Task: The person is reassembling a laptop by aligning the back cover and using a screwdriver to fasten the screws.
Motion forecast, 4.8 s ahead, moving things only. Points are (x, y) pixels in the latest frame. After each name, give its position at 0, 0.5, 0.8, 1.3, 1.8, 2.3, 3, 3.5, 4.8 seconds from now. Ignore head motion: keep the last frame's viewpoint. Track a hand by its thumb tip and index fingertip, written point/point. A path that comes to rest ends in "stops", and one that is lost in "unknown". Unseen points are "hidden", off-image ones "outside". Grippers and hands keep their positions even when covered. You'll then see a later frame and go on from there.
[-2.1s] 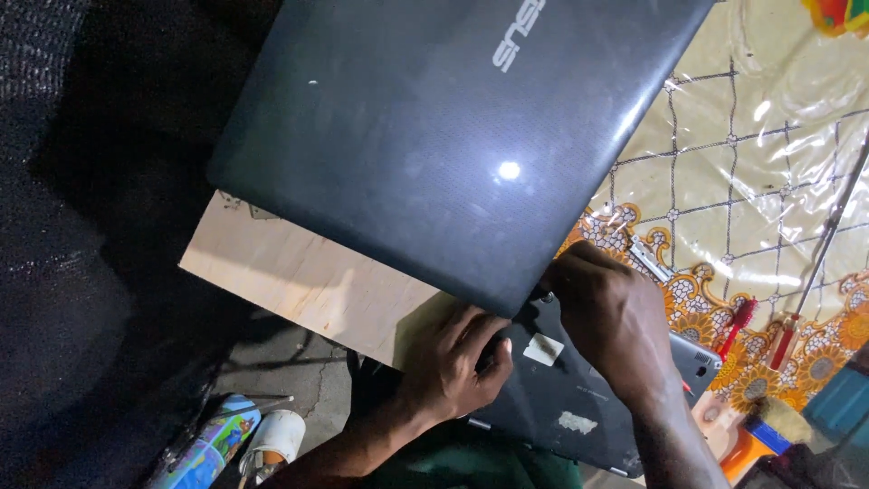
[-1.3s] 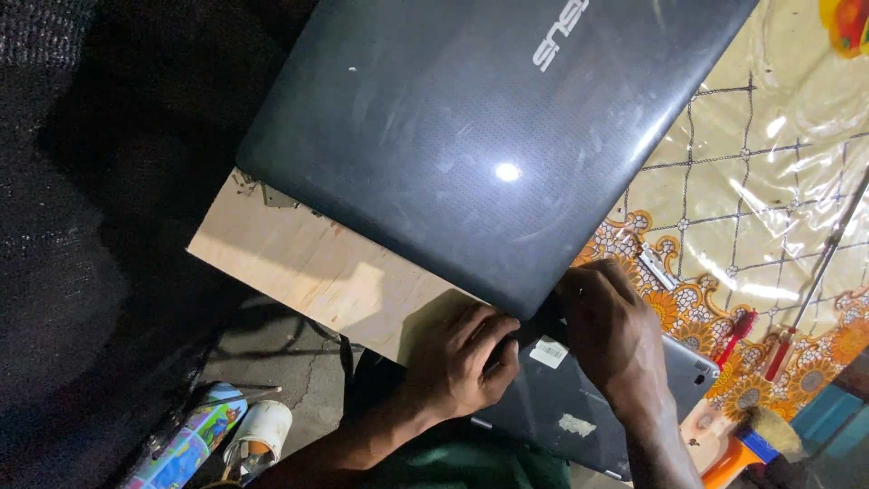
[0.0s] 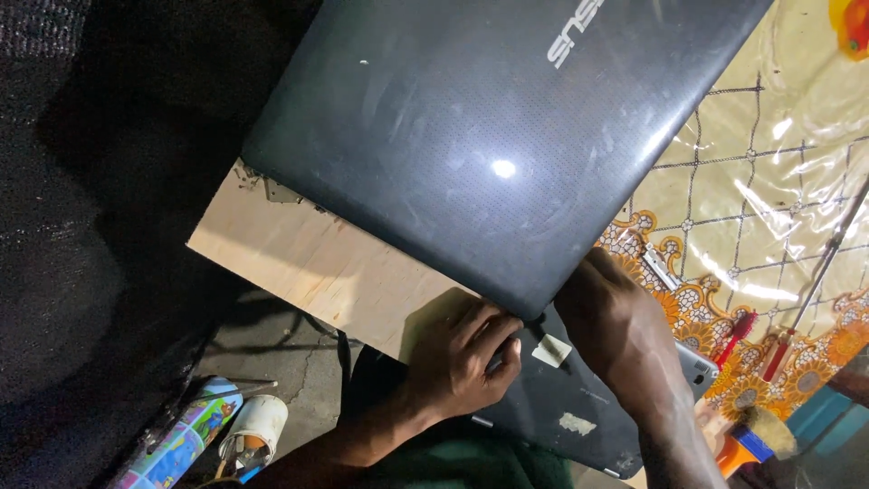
red-handled screwdriver: hidden hidden (700, 373) (688, 369) (677, 363) (676, 363) (651, 363) (650, 364) (629, 351)
left hand: (513, 340)/(519, 328) (515, 342)/(516, 325) (514, 339)/(514, 329) (521, 341)/(531, 309) (522, 340)/(529, 311) (521, 339)/(532, 309) (523, 336)/(528, 310) (524, 334)/(530, 308) (526, 337)/(541, 301)
right hand: (572, 290)/(568, 298) (661, 380)/(658, 361) (733, 418)/(715, 351) (697, 375)/(694, 365) (689, 379)/(723, 390) (686, 377)/(748, 401) (649, 394)/(717, 432) (663, 400)/(721, 421) (670, 404)/(652, 352)

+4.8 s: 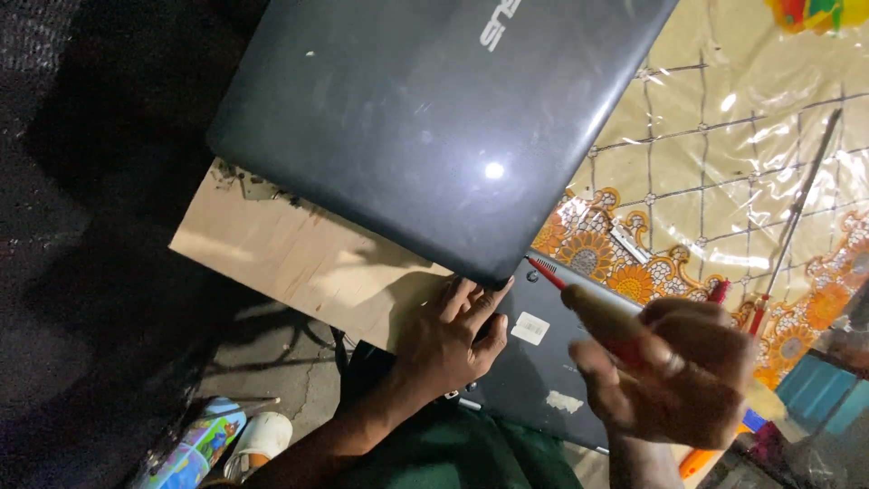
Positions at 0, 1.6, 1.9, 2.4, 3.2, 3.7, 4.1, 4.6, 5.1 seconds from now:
small black laptop with white stickers: (568, 361) (578, 367) (581, 372) (579, 377) (584, 375) (586, 375) (586, 375) (594, 377) (579, 365)
red-handled screwdriver: (593, 316) (604, 313) (598, 313) (613, 320) (617, 310) (618, 323) (696, 349) (739, 460) (641, 480)
left hand: (502, 316)/(513, 280) (513, 308)/(520, 269) (515, 311)/(523, 270) (512, 317)/(519, 276) (513, 317)/(521, 274) (514, 314)/(521, 273) (516, 322)/(504, 280) (515, 330)/(509, 282) (513, 352)/(494, 295)
right hand: (634, 363)/(614, 315) (641, 375)/(669, 345) (586, 313)/(612, 343) (596, 354)/(721, 401) (599, 311)/(663, 345) (610, 345)/(684, 332) (705, 379)/(801, 409) (712, 432)/(725, 419) (625, 455)/(640, 446)

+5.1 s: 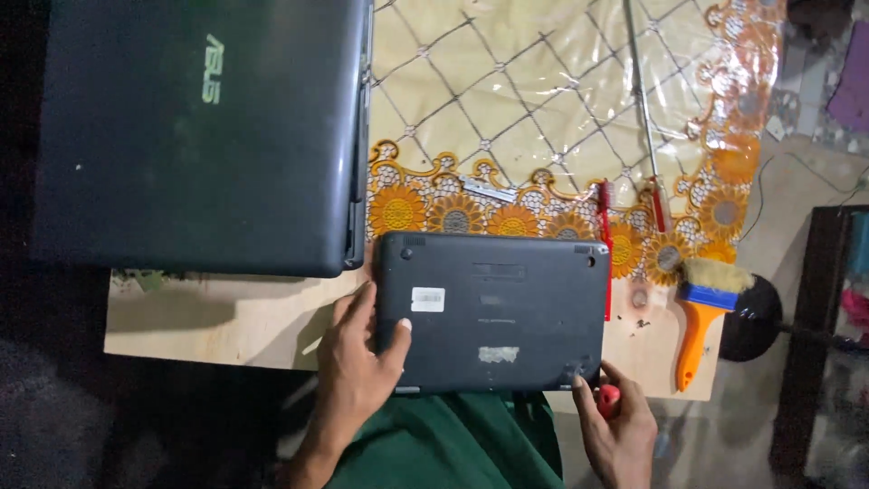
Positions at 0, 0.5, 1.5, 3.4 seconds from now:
small black laptop with white stickers: (489, 312) (497, 320) (542, 320) (187, 114)
red-handled screwdriver: (608, 398) (616, 392) (662, 364) hidden
left hand: (402, 324)/(373, 283) (402, 318)/(374, 282) (439, 391)/(417, 293) (187, 254)/(135, 208)
right hand: (580, 379)/(603, 367) (585, 372)/(603, 369) (637, 336)/(643, 330) unknown

